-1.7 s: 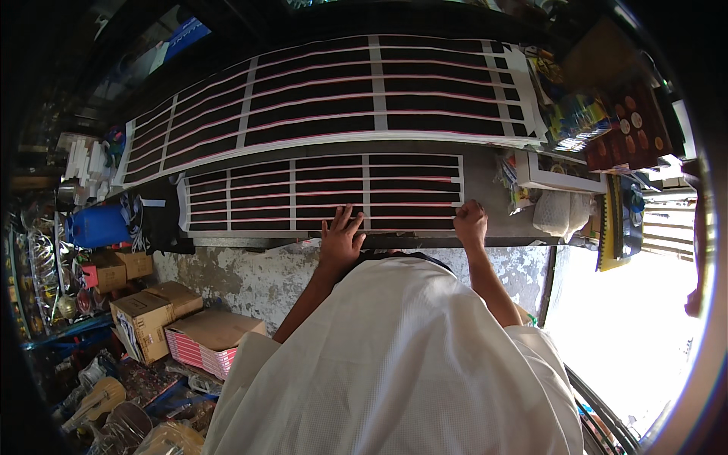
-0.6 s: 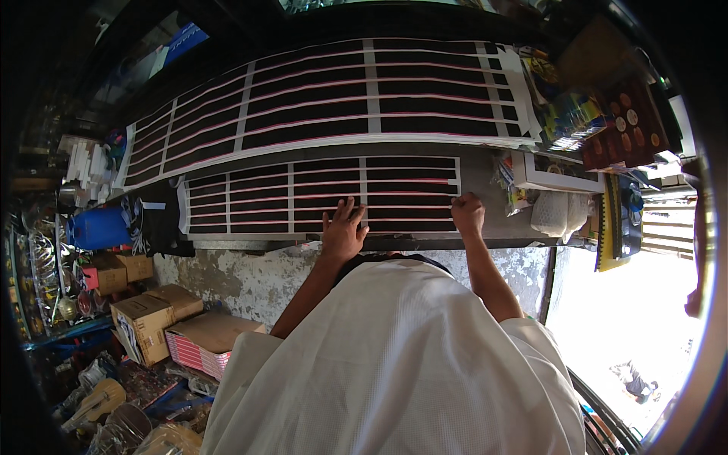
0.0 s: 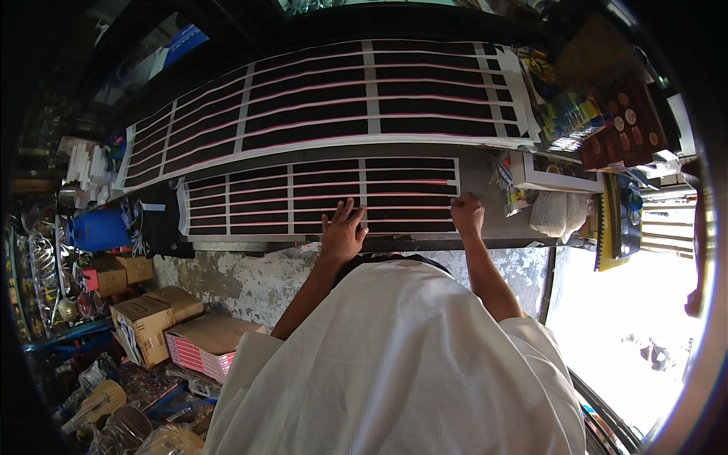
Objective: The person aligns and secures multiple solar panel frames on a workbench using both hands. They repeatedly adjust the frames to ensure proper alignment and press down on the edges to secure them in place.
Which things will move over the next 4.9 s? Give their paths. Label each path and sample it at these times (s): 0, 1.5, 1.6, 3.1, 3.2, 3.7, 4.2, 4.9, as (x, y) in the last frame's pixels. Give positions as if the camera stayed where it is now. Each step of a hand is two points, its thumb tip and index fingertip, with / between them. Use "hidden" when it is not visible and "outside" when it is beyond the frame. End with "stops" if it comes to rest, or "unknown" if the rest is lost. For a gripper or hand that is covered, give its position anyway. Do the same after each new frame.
left hand: (365, 230)/(361, 207) (347, 212)/(342, 192) (347, 212)/(343, 191) (347, 216)/(343, 193) (350, 214)/(348, 191) (357, 216)/(350, 194) stops
right hand: (454, 198)/(457, 201) (440, 190)/(446, 188) (441, 190)/(446, 187) (440, 192)/(446, 190) (441, 194)/(447, 191) (448, 192)/(454, 194) stops

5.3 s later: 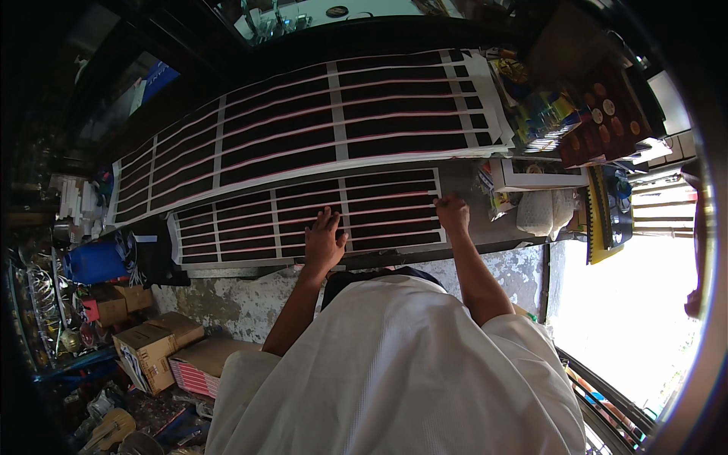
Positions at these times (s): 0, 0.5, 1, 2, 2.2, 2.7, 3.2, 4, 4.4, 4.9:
left hand: (345, 235)/(336, 214) (345, 220)/(335, 198) (345, 220)/(335, 200) (346, 220)/(336, 200) (344, 215)/(334, 196) (345, 208)/(337, 187) (343, 206)/(336, 184) (364, 223)/(357, 201) (363, 221)/(355, 200) (356, 216)/(355, 202)
right hand: (434, 200)/(442, 202) (435, 187)/(442, 186) (429, 185)/(433, 185) (431, 186)/(437, 187) (430, 180)/(439, 181) (428, 174)/(436, 170) (438, 174)/(439, 172) (402, 195)/(398, 185) (404, 191)/(401, 182) (442, 203)/(441, 193)

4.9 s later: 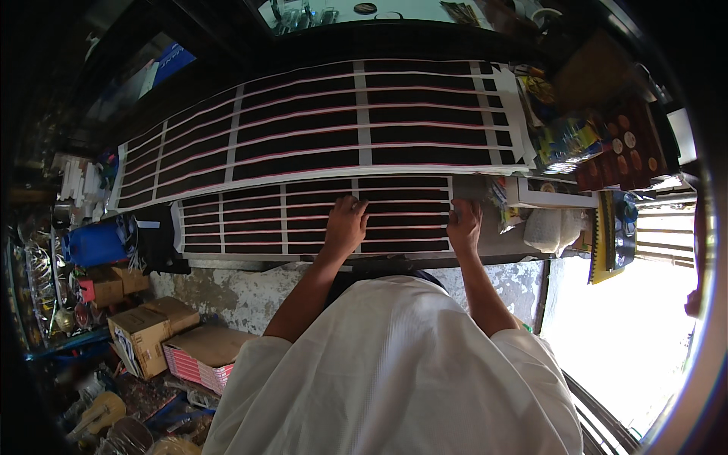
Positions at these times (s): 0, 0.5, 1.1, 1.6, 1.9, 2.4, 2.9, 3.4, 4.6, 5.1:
left hand: (366, 217)/(366, 203) (367, 214)/(369, 204) (369, 213)/(372, 206) (384, 224)/(387, 216) (390, 227)/(393, 215) stops
right hand: (452, 212)/(453, 202) (412, 213)/(408, 202) (411, 212)/(405, 203) (413, 212)/(406, 203) (413, 213)/(406, 204) (445, 209)/(446, 199) (447, 208)/(452, 210) (445, 211)/(452, 209) (450, 211)/(451, 209) (451, 208)/(453, 206)

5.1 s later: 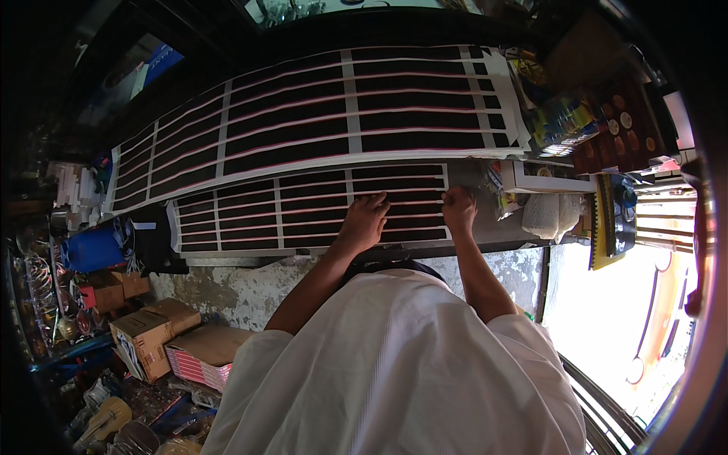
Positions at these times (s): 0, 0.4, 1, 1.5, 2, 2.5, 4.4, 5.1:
left hand: (382, 220)/(387, 204) (339, 239)/(338, 226) (326, 309)/(322, 308) (325, 295)/(322, 292) (298, 266)/(274, 261) (307, 257)/(283, 246) (320, 258)/(294, 244) (299, 253)/(288, 239)
right hand: (448, 196)/(449, 194) (450, 193)/(452, 191) (450, 193)/(453, 191) (451, 193)/(453, 191) (453, 194)/(456, 188) (436, 245)/(459, 210) (456, 232)/(462, 214) (473, 219)/(484, 213)

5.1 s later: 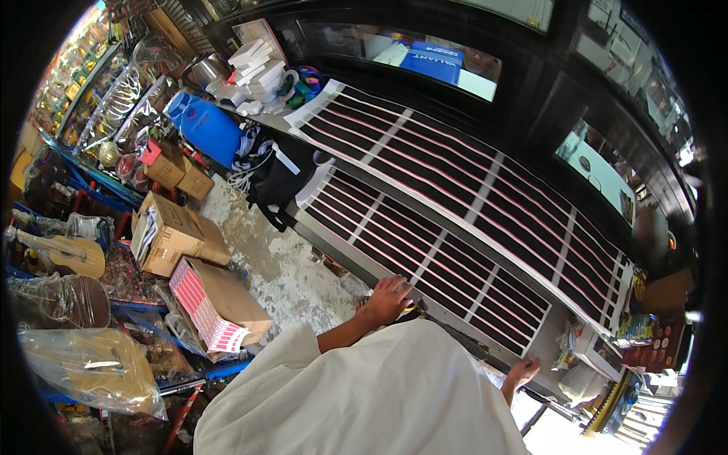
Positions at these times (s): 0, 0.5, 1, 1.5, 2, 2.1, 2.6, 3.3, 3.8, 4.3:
roll of white masking tape: (322, 157) (322, 157) (347, 201) (379, 259) (442, 336) (445, 348) hidden hidden (460, 350) (454, 342)
left hand: (409, 301)/(408, 284) (339, 182)/(332, 174) (341, 168)/(335, 159) (381, 269)/(384, 257) (443, 340)/(440, 318) (447, 349)/(445, 326) (478, 355)/(481, 334) (481, 354)/(482, 337) (469, 331)/(468, 320) (462, 324)/(464, 311)
right hand: (530, 358)/(538, 358) (460, 392)/(465, 395) (423, 409)/(426, 411) (488, 384)/(492, 380) (530, 362)/(535, 357) (526, 361)/(532, 355) (519, 358)/(527, 349) (518, 357)/(522, 351) stops

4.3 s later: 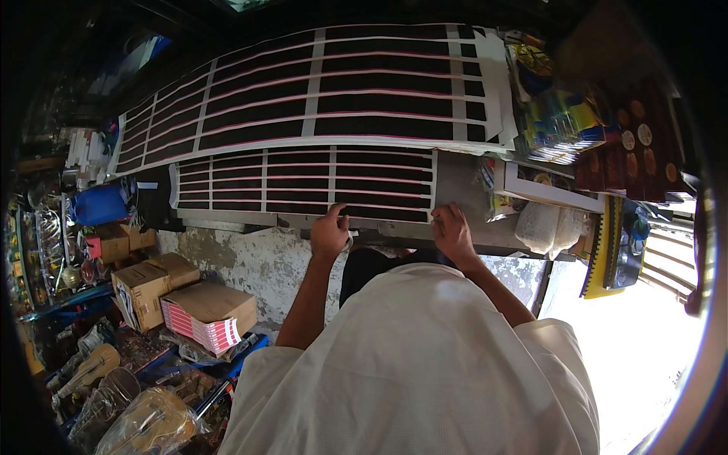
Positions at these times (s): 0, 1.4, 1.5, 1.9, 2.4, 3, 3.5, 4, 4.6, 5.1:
roll of white masking tape: (347, 240) (349, 242) (348, 242) (348, 250) (382, 235) (388, 245) (388, 251) (393, 249) (418, 232) (417, 213)
left hand: (347, 217)/(343, 203) (348, 218)/(344, 205) (348, 218)/(344, 205) (344, 223)/(339, 216) (382, 244)/(378, 223) (394, 243)/(391, 227) (391, 236)/(389, 237) (397, 243)/(393, 232) (419, 249)/(422, 246) (425, 229)/(429, 227)
right hand: (437, 224)/(436, 214) (438, 224)/(437, 213) (438, 225)/(438, 212) (439, 225)/(440, 213) (426, 229)/(428, 214) (398, 231)/(400, 224) (394, 235)/(399, 230) (398, 232)/(402, 228) (435, 147)/(436, 137) (424, 135)/(425, 115)

